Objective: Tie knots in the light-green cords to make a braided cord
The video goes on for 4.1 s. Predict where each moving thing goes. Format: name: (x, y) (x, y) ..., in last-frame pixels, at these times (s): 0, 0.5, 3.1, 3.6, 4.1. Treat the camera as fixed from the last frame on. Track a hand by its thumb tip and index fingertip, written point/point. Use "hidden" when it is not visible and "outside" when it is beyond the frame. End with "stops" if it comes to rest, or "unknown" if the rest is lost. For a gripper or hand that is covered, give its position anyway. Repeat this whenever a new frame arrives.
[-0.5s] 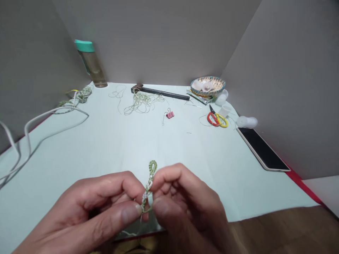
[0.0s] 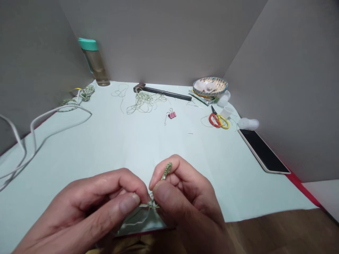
light-green braided cord: (158, 187) (158, 183) (151, 176) (143, 173) (152, 173)
right hand: (152, 181)/(157, 196) (145, 182)/(156, 194) (143, 193)/(141, 187) (133, 176)/(141, 188) (142, 167)/(152, 185)

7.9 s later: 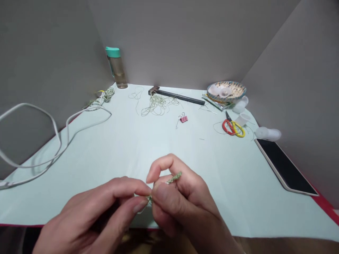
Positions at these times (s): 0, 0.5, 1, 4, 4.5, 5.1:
light-green braided cord: (163, 186) (158, 184) (164, 175) hidden hidden (174, 133)
right hand: (148, 180)/(151, 185) (154, 171)/(150, 165) (166, 161)/(161, 163) unknown

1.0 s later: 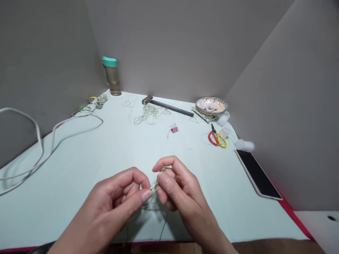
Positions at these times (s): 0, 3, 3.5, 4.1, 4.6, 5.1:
light-green braided cord: (156, 186) hidden hidden (166, 143) stops

